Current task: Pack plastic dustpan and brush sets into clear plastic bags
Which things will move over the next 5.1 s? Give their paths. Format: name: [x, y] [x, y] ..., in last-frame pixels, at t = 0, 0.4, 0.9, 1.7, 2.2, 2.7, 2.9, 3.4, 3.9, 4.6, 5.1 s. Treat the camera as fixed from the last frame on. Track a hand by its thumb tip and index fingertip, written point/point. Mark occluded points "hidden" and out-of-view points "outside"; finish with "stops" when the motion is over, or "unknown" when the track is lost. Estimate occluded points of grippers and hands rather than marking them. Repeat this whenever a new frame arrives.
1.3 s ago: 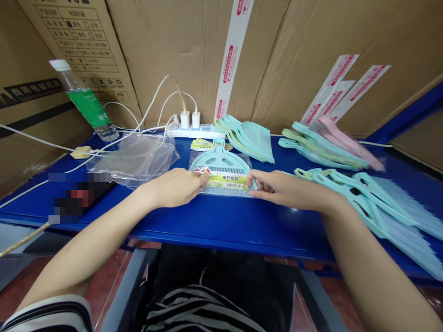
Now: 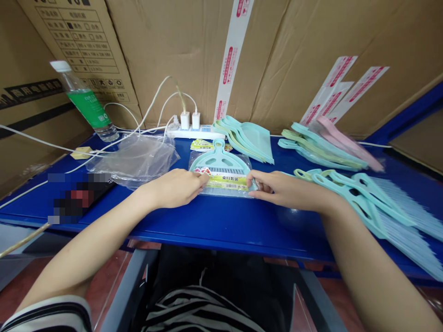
left hand: [200, 188]/[199, 189] [199, 188]/[198, 190] [200, 188]/[198, 190] [200, 188]/[198, 190] [200, 188]/[198, 189] [199, 188]/[198, 190] [200, 188]/[198, 189] [200, 186]/[199, 186] [200, 183]/[200, 181] stops

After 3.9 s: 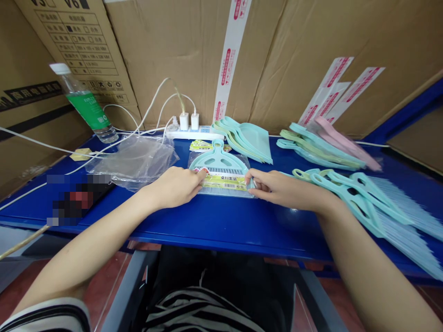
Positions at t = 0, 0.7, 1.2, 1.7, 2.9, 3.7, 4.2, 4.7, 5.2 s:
left hand: [199, 184]/[199, 182] [198, 184]/[200, 180] [197, 186]/[200, 184] [197, 186]/[199, 184] [198, 186]/[199, 184] [197, 186]/[199, 184] [199, 181]/[198, 183] [199, 181]/[212, 182] [192, 180]/[201, 185]
right hand: [246, 189]/[246, 190] [245, 188]/[247, 188] [245, 189]/[247, 188] [245, 189]/[248, 188] [246, 189]/[247, 189] [250, 187]/[244, 184] [243, 182]/[229, 185] [236, 183]/[216, 183] [247, 183]/[232, 189]

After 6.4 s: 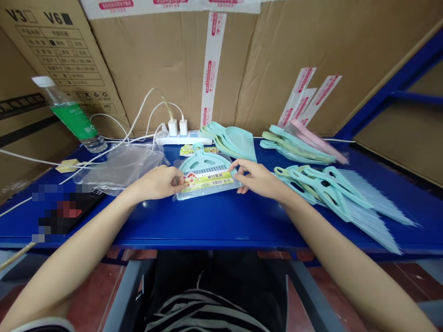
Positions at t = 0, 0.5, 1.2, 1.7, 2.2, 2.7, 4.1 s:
bagged dustpan and brush set: [205, 173] [258, 199] outside outside [417, 213] [372, 195] [341, 191]
teal hand brush: [351, 188] [351, 188] [351, 188] [331, 179] [296, 173] [289, 168] [272, 166]
teal hand brush: [344, 207] [344, 207] [344, 207] [327, 204] [290, 194] [284, 191] [269, 188]
left hand: [184, 188]/[178, 192] [217, 219]/[212, 225] [324, 197]/[334, 192] [328, 216]/[331, 184] [290, 208]/[293, 178] [285, 203]/[285, 174] [269, 196]/[272, 173]
right hand: [234, 176]/[227, 173] [287, 200]/[267, 175] outside unknown

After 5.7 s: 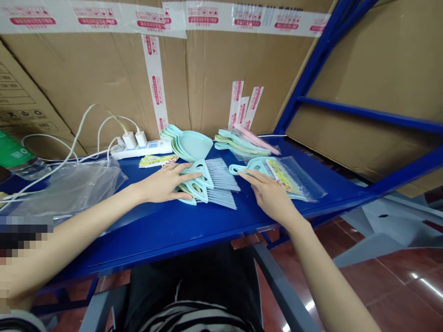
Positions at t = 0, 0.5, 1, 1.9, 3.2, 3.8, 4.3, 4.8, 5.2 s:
bagged dustpan and brush set: [278, 176] [289, 178] stops
teal dustpan: [194, 145] [194, 145] [194, 145] [194, 145] [168, 144] [144, 203] [139, 212] [144, 207] [128, 205]
teal hand brush: [208, 173] [214, 173] [230, 172] [236, 169] [234, 166] [189, 167] [171, 183] [173, 191] [157, 181]
teal hand brush: [206, 194] [206, 193] [225, 191] [230, 184] [233, 183] [209, 191] [192, 215] [197, 216] [181, 210]
light green hand brush: [197, 188] [197, 188] [216, 187] [222, 179] hidden [193, 174] stops
left hand: [193, 198]/[202, 175] [182, 200]/[187, 164] [200, 198]/[209, 164] [207, 186]/[213, 158] [161, 162]/[163, 166] [146, 222]/[150, 227] [134, 194]/[141, 184] [140, 208]/[151, 198] [129, 189]/[136, 190]
right hand: [253, 184]/[234, 173] [240, 180]/[235, 166] [251, 193]/[231, 188] [253, 181]/[253, 169] [218, 163]/[215, 162] [161, 177]/[158, 174] [142, 193]/[139, 188] [152, 199]/[147, 197] [170, 190]/[180, 184]

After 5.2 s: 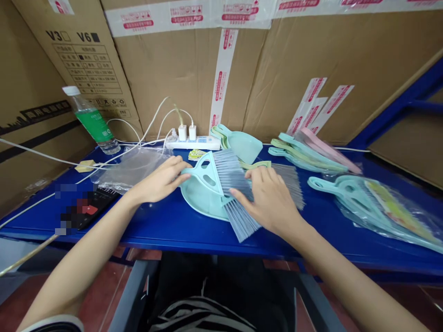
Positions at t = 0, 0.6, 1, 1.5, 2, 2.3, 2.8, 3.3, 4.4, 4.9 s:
teal dustpan: [206, 196] [206, 196] [206, 196] [206, 196] [206, 196] [206, 196] [206, 196] [201, 196] [219, 203] [219, 215]
teal hand brush: [217, 173] [212, 166] [211, 164] [226, 165] [207, 149] [196, 140] [199, 170] [199, 184] [215, 197] [217, 208]
teal hand brush: [237, 208] [231, 202] [226, 199] [224, 199] [227, 202] [225, 198] [276, 188] [269, 187] [263, 183] [262, 184]
light green hand brush: [271, 175] [271, 175] [271, 175] [271, 175] [271, 175] [271, 175] [271, 175] [271, 175] [291, 181] [291, 182]
left hand: [192, 175]/[193, 177] [184, 167]/[184, 173] [183, 164]/[183, 169] [195, 168]/[196, 172] [179, 156]/[181, 163] [168, 150]/[168, 158] [176, 166]/[178, 171] [180, 175]/[182, 176] [189, 201]/[204, 194] [194, 186]/[201, 186]
right hand: [230, 186]/[237, 181] [226, 195]/[227, 173] [229, 203]/[223, 176] [230, 200]/[225, 189] [226, 193]/[219, 183] [219, 185]/[222, 184] [267, 177]/[272, 171] [267, 188]/[263, 178] [240, 174]/[227, 172] [216, 205]/[203, 185]

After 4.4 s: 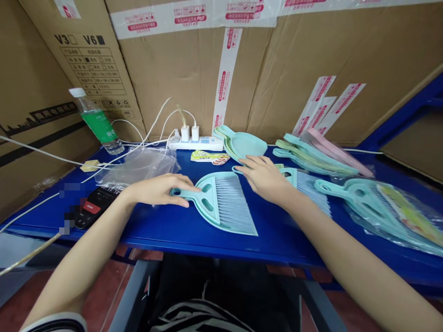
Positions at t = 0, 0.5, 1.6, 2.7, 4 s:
teal dustpan: [220, 205] [220, 217] [223, 219] [216, 209] [216, 209]
teal hand brush: [217, 199] [219, 210] [221, 213] [214, 199] [214, 199]
yellow label card: [210, 158] [210, 158] [210, 158] [213, 156] [235, 209]
left hand: [191, 203]/[206, 196] [196, 187]/[203, 187] [198, 197]/[205, 197] [221, 161]/[223, 164] [231, 240]/[239, 239]
right hand: [243, 176]/[230, 173] [217, 207]/[204, 186] [210, 217]/[199, 187] [243, 169]/[235, 165] [227, 203]/[217, 184]

